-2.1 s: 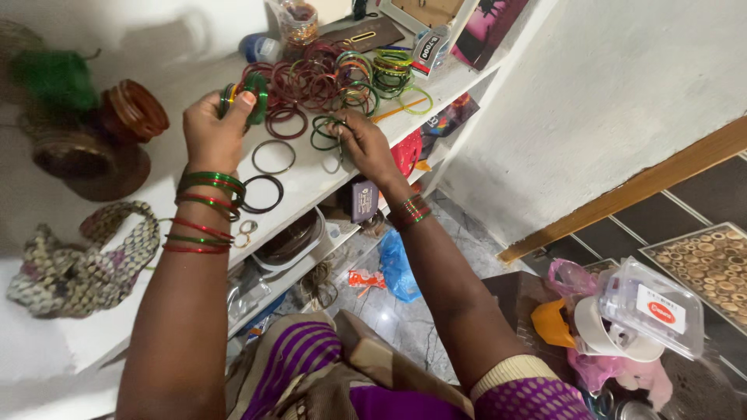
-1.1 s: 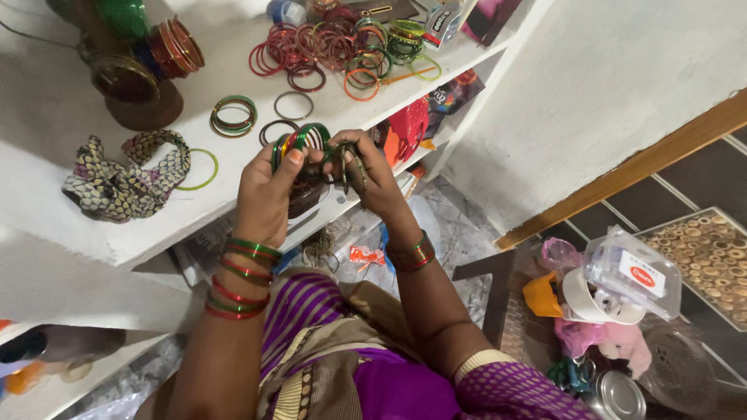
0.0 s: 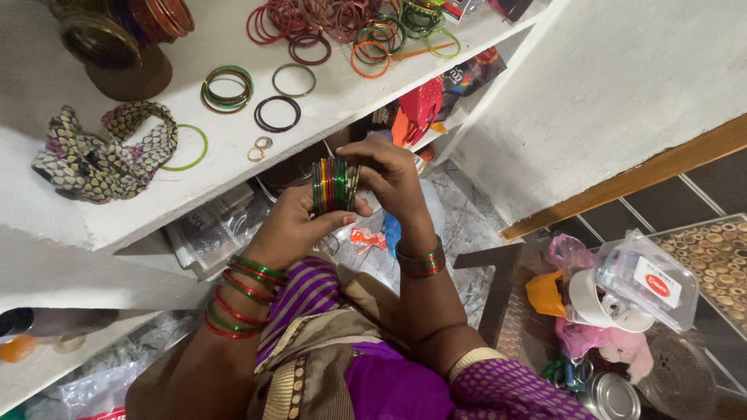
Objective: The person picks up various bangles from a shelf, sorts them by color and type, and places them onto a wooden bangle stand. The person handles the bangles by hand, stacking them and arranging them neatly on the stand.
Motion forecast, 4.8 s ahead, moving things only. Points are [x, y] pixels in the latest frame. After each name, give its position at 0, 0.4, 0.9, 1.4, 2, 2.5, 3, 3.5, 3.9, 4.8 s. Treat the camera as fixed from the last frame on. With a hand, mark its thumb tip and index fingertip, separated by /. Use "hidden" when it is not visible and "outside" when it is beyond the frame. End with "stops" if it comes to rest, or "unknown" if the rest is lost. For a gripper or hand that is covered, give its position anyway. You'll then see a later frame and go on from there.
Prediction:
stack of green, red and yellow bangles: [331, 186] [286, 176] [298, 177] [307, 205] [315, 233] [274, 199] [291, 238] [310, 227] [310, 225] [274, 200]
few dark green bangles: [354, 184] [325, 171] hidden hidden hidden hidden hidden hidden hidden hidden
left hand: [353, 217]/[360, 203] [314, 204]/[316, 184] [322, 206]/[330, 189] [343, 225]/[349, 203] [346, 248]/[342, 234] [313, 214]/[311, 201] [298, 276]/[324, 253] [330, 254]/[334, 252] [329, 262]/[340, 247] [309, 211]/[319, 212]
right hand: [355, 170]/[343, 150] [337, 166]/[330, 152] [336, 148]/[317, 135] [301, 181]/[302, 188] [285, 212]/[286, 221] [317, 168]/[263, 161] [296, 230]/[269, 212] [297, 227]/[280, 210] [302, 215]/[289, 205] [326, 213]/[291, 157]

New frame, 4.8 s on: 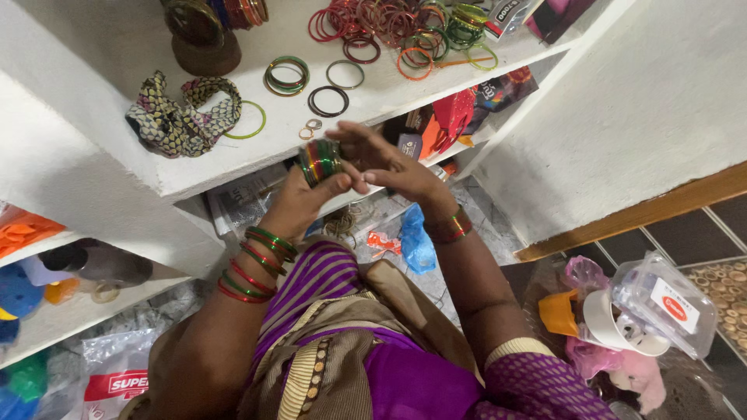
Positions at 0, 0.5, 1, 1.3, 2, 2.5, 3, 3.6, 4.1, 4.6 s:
stack of green, red and yellow bangles: [320, 162] [337, 171] [347, 167] [352, 155] [313, 117] [293, 132] [240, 96] outside outside outside
left hand: [350, 176]/[357, 180] [293, 141]/[355, 148] [301, 140]/[368, 161] [351, 187]/[364, 171] [312, 161]/[262, 88] [295, 147]/[287, 96] [275, 110]/[227, 58] outside outside outside
right hand: [364, 181]/[337, 127] [338, 215]/[319, 145] [342, 204]/[331, 156] [341, 183]/[339, 128] [303, 141]/[293, 91] [283, 145]/[264, 108] [263, 98]/[238, 90] [253, 6]/outside outside outside

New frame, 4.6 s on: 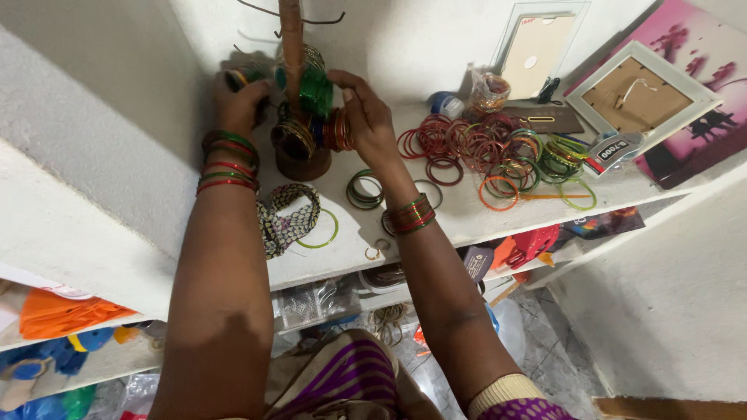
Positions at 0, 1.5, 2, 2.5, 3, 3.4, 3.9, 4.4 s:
stack of green, red and yellow bangles: [243, 82] [271, 108] [276, 118] stops
dark maroon bangles: [390, 223] [390, 223] [390, 223] [390, 223] [390, 223] [411, 235] [424, 210] [409, 185]
left hand: [268, 80]/[248, 65] [238, 74]/[270, 69] [218, 88]/[244, 84] [313, 175]/[316, 167] [390, 228]/[380, 217] [380, 220]/[373, 217] [378, 219]/[375, 213] [374, 207]/[371, 212]
right hand: [348, 91]/[336, 74] [354, 93]/[348, 68] [377, 98]/[388, 66] [439, 112]/[425, 106] [435, 226]/[431, 219] [420, 264]/[423, 257] [432, 236]/[434, 234] [414, 206]/[415, 205]

